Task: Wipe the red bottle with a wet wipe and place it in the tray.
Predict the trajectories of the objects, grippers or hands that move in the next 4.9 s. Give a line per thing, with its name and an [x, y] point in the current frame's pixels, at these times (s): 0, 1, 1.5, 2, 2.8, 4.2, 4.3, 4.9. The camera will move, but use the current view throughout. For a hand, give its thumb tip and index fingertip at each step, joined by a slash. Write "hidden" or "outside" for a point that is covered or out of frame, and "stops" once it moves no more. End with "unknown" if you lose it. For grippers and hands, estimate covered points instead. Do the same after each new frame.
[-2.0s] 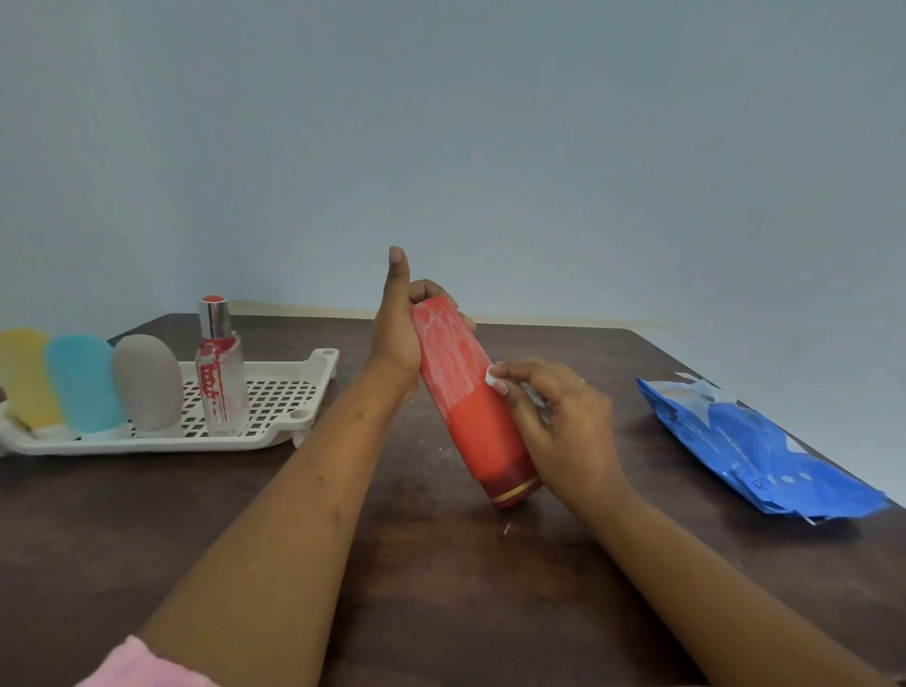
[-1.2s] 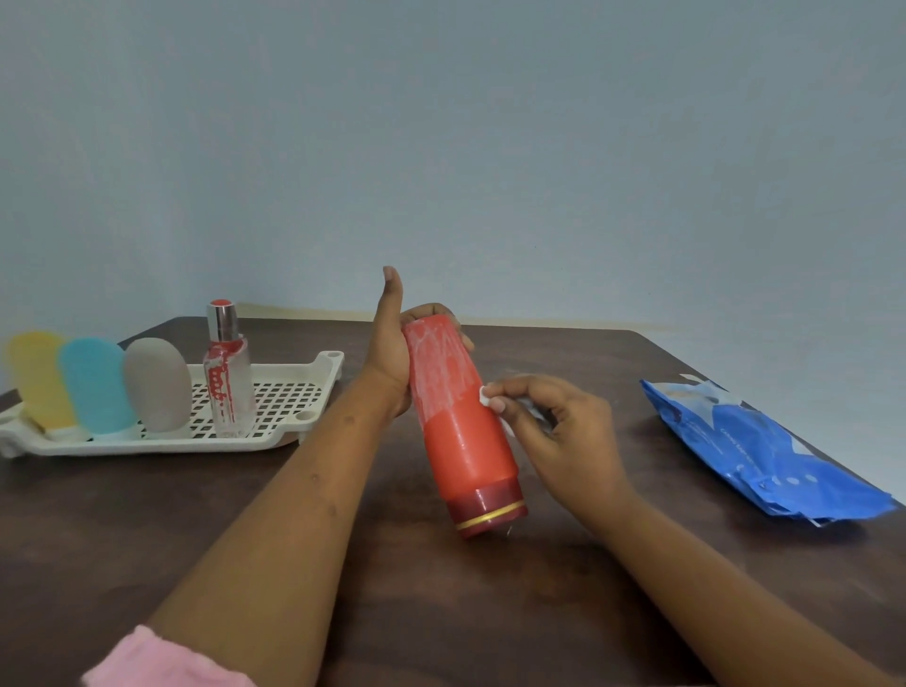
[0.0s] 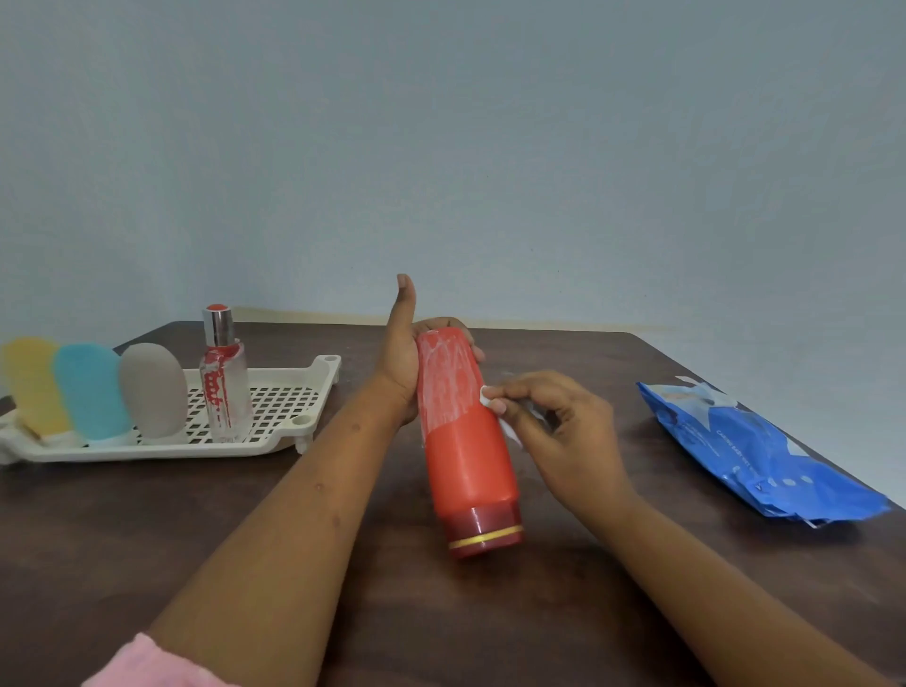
red bottle: [464, 438] [507, 468] [468, 435] [481, 427] [474, 417] [483, 415] [490, 422] [478, 407]
white wet wipe: [491, 405] [522, 370] [478, 406] [492, 399] [471, 408] [470, 410] [484, 390] [474, 353]
left hand: [407, 276]/[471, 347] [492, 285]/[515, 374] [418, 272]/[471, 350] [415, 266]/[471, 336] [426, 259]/[469, 331] [436, 256]/[482, 327] [434, 257]/[487, 328] [405, 244]/[467, 312]
right hand: [494, 401]/[487, 386] [531, 370]/[525, 356] [488, 407]/[477, 395] [499, 400]/[491, 391] [482, 417]/[471, 405] [485, 423]/[472, 411] [501, 399]/[486, 388] [501, 364]/[475, 349]

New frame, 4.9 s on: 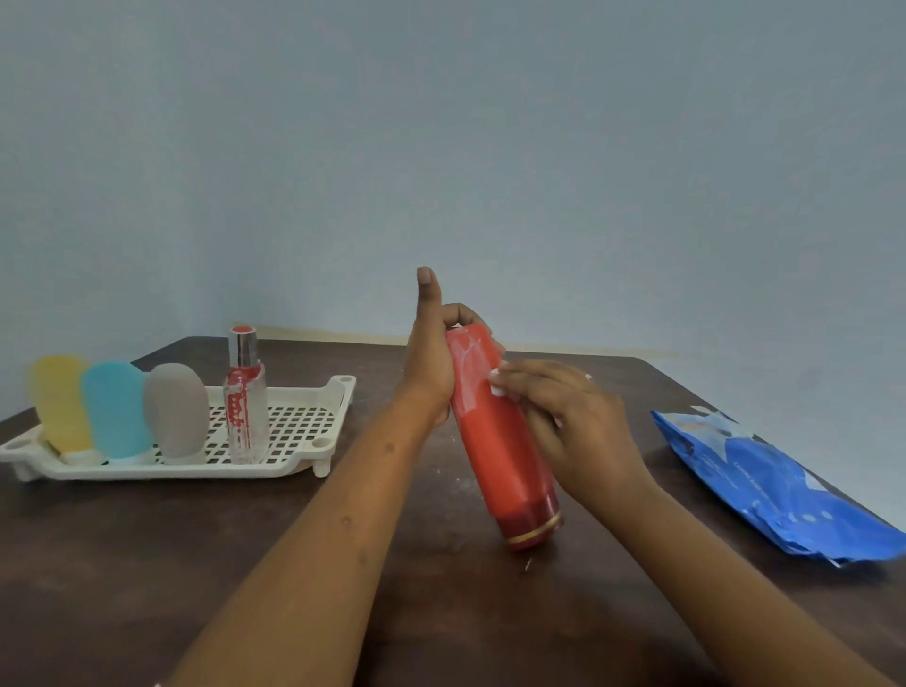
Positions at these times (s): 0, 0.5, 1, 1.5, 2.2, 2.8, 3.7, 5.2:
red bottle: [498, 435] [464, 427] [495, 433] [474, 416] [446, 420] [460, 418] [468, 419] [495, 431]
white wet wipe: [495, 381] [445, 363] [481, 318] [467, 330] [433, 369] [453, 367] [491, 344] [575, 329]
left hand: [431, 273]/[488, 340] [398, 269]/[460, 333] [439, 246]/[487, 333] [405, 237]/[498, 315] [397, 249]/[464, 300] [410, 257]/[454, 301] [483, 274]/[502, 270] [503, 308]/[527, 302]
right hand: [522, 392]/[496, 377] [471, 371]/[447, 360] [506, 330]/[486, 305] [501, 340]/[474, 318] [446, 391]/[425, 373] [464, 379]/[452, 359] [490, 345]/[487, 329] [587, 304]/[585, 289]

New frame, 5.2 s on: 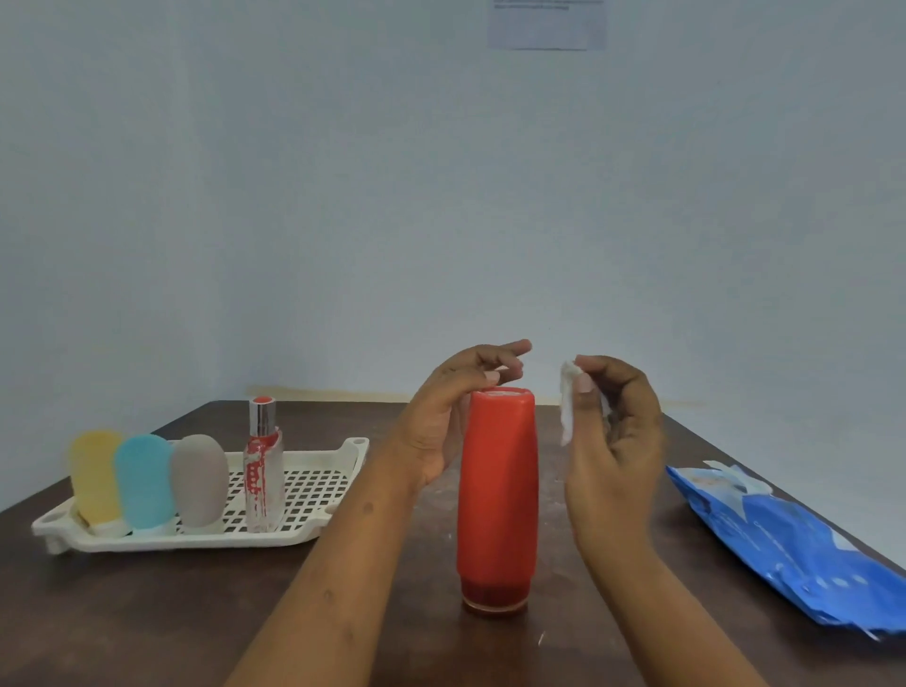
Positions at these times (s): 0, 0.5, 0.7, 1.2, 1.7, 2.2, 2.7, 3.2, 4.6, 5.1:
red bottle: [498, 499] [474, 508] [477, 501] [490, 459] [489, 494] stops
white wet wipe: [569, 397] [453, 414] [465, 400] [439, 506] [491, 390] [467, 391] [498, 386] [527, 389] [563, 440] [501, 391]
left hand: [501, 377]/[522, 372] [495, 390]/[522, 395] [500, 384]/[526, 395] [489, 379]/[520, 385] [491, 348]/[539, 382] [447, 329]/[514, 312] [454, 328]/[510, 313] [460, 329]/[517, 315] [471, 334]/[527, 320] [494, 330]/[542, 313]
right hand: [578, 372]/[575, 360] [483, 435]/[452, 403] [488, 425]/[463, 404] [459, 525]/[452, 536] [499, 377]/[474, 381] [467, 372]/[455, 382] [501, 363]/[489, 377] [525, 381]/[515, 390] [555, 413]/[547, 413] [503, 381]/[511, 378]

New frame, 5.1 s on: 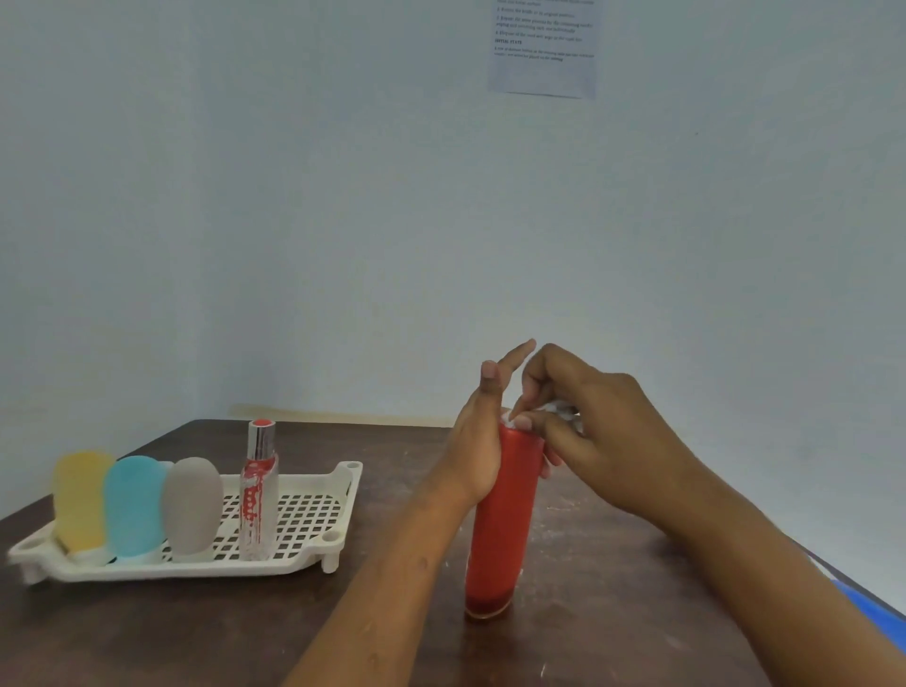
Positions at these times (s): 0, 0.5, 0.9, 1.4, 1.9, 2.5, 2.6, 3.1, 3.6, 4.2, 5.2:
red bottle: [503, 520] [504, 516] [503, 515] [478, 496] [471, 498] [464, 502] [461, 503] [462, 508] [458, 517] [449, 520] [448, 511]
white wet wipe: [512, 419] [560, 411] [548, 411] [533, 501] hidden hidden hidden hidden hidden [529, 563] [449, 586]
left hand: [508, 360]/[545, 343] [499, 364]/[542, 346] [499, 365]/[537, 348] [436, 354]/[445, 383] [431, 372]/[425, 407] [358, 398]/[436, 391] [352, 405]/[431, 392] [354, 404]/[444, 378] [353, 409]/[449, 389] [355, 421]/[441, 412] [374, 409]/[441, 420]
right hand: [513, 409]/[524, 408] [525, 408]/[547, 397] [558, 393]/[557, 394] [545, 478]/[518, 481] [537, 554]/[524, 528] [526, 556]/[518, 528] [525, 560]/[518, 530] [527, 553]/[519, 527] [538, 547]/[525, 520] [524, 543]/[508, 520] [472, 615]/[448, 602]

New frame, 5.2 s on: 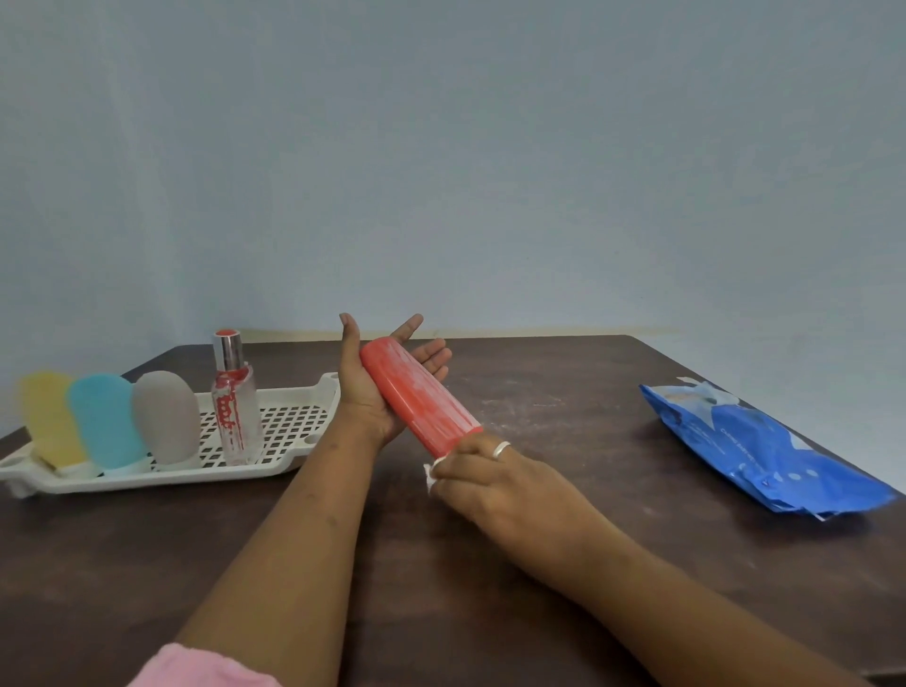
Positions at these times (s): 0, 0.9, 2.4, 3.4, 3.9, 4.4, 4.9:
white wet wipe: [430, 475] [441, 448] [417, 443] [459, 426] [462, 437] [485, 436] [493, 442]
left hand: [346, 313]/[421, 323] [347, 313]/[426, 321] [356, 306]/[443, 313] [339, 311]/[430, 320] [339, 312]/[432, 321] [341, 312]/[432, 323] [375, 305]/[443, 322]
right hand: [453, 497]/[430, 489] [460, 478]/[437, 457] [449, 480]/[424, 458] [471, 437]/[451, 430] [469, 443]/[456, 443] [493, 429]/[475, 432] [495, 424]/[480, 418]

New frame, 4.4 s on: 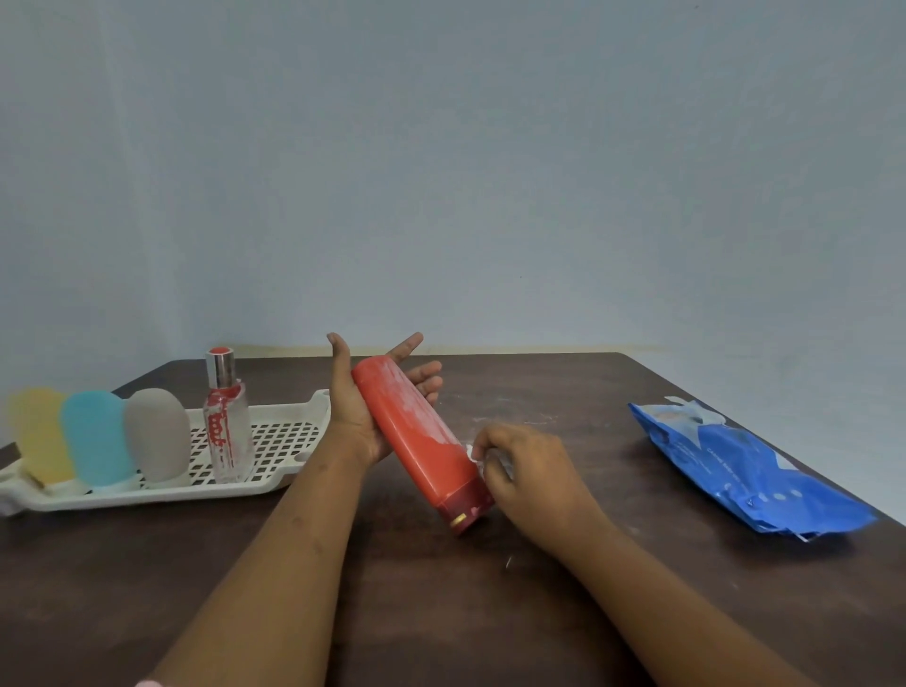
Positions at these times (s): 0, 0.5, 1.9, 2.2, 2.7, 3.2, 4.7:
white wet wipe: [474, 455] [481, 460] [471, 453] [468, 447] [466, 457] [437, 456] [459, 442]
left hand: [334, 331]/[424, 342] [367, 325]/[434, 340] [412, 336]/[467, 348] [419, 336]/[475, 350] [412, 338]/[469, 352] [403, 333]/[463, 351] [343, 354]/[439, 363]
right hand: [481, 448]/[464, 451] [484, 442]/[469, 437] [465, 427]/[453, 422] [464, 419]/[455, 413] [466, 430]/[450, 420] [450, 459]/[431, 450] [393, 516]/[451, 390]

